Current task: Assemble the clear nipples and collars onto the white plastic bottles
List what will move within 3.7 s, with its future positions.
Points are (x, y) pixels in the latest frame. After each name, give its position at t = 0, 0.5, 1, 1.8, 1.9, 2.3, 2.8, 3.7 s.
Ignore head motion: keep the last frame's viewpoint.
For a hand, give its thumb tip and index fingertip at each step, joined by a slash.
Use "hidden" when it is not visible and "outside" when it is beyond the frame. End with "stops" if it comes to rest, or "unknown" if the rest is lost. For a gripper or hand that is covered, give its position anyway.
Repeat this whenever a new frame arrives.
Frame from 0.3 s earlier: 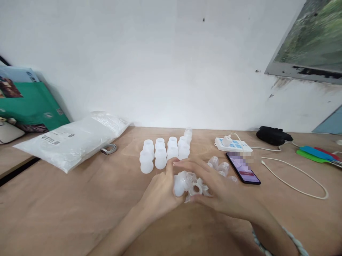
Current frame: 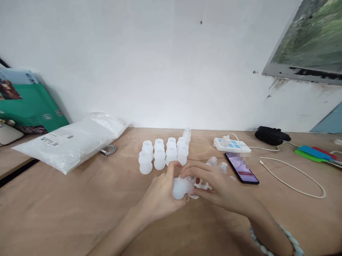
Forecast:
white plastic bottle: (180, 188) (195, 158) (193, 146) stops
translucent screw collar: (190, 184) (221, 147) (222, 148) (194, 166) (191, 169) (185, 181) (191, 186) (199, 180)
clear silicone nipple: hidden (224, 147) (226, 149) (198, 165) (195, 167) (189, 181) (185, 187) hidden
left hand: (186, 196)/(182, 170) (207, 148)/(203, 147) (197, 146)/(200, 140) (197, 163)/(196, 173) (193, 166)/(193, 176) (190, 182)/(188, 186) (185, 190)/(183, 192) (167, 177)/(166, 186)
right hand: (188, 188)/(182, 181) (221, 152)/(225, 144) (221, 150)/(225, 145) (194, 170)/(197, 166) (191, 175)/(193, 172) (186, 188)/(186, 182) (193, 198)/(191, 181) (199, 156)/(194, 154)

